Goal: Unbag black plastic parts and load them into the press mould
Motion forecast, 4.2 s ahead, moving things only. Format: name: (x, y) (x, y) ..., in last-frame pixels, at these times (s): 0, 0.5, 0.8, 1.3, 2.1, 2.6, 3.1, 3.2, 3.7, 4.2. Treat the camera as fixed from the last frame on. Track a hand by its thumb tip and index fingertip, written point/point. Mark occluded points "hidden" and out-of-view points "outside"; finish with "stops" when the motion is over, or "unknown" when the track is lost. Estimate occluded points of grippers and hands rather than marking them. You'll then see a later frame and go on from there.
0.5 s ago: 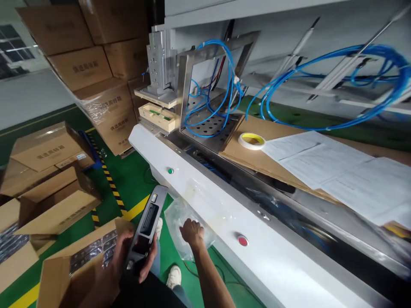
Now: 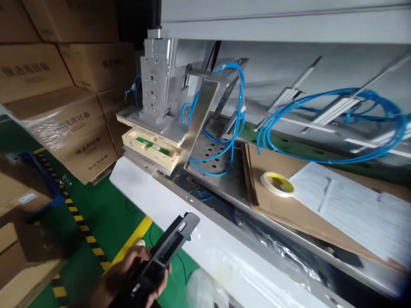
long black plastic part: (162, 255) (148, 213) (126, 191) (154, 146) (149, 144) (152, 146) (149, 148) stops
left hand: (149, 253)/(164, 270) (140, 204)/(143, 222) (128, 186)/(127, 203) (121, 155)/(133, 167) (139, 144)/(140, 138) (139, 146)/(137, 137) (154, 224)/(159, 216) (169, 252)/(179, 243) (176, 272)/(180, 249) (184, 265)/(176, 239)

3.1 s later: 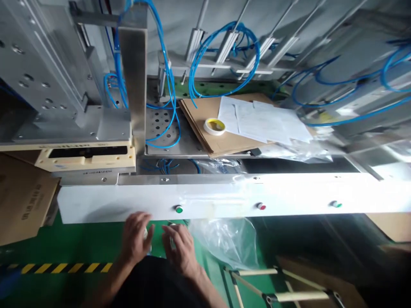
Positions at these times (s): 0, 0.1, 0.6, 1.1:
left hand: (148, 224)/(149, 214) (172, 232)/(176, 220) (183, 237)/(180, 224) (187, 230)/(172, 217)
right hand: (167, 233)/(162, 227) (199, 231)/(195, 226) (343, 224)/(348, 218) (338, 218)/(333, 211)

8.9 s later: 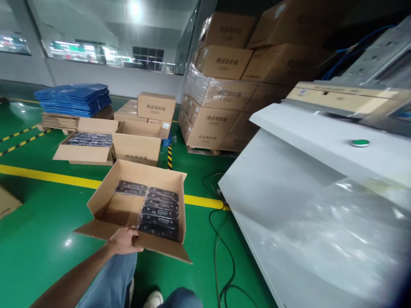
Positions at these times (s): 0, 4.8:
open cardboard box of bagged parts: (140, 210) (134, 198)
left hand: (140, 247)/(136, 240) (141, 221)/(142, 227)

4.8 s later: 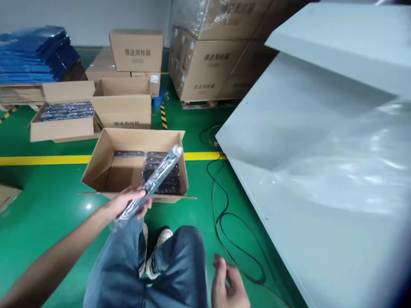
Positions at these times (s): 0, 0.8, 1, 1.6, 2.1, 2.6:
long black plastic part: (150, 186) (149, 230) (144, 229) (147, 241) (156, 244) (154, 278)
small clear plastic bag: (149, 187) (149, 235) (144, 235) (147, 247) (160, 254) (173, 302)
left hand: (146, 190)/(149, 195) (151, 243)/(143, 232) (145, 242)/(138, 231) (136, 238)/(147, 249) (162, 282)/(150, 252) (155, 299)/(156, 273)
right hand: (219, 256)/(211, 257) outside/(146, 294) outside/(149, 302) outside outside/(188, 299) (201, 302)/(197, 306)

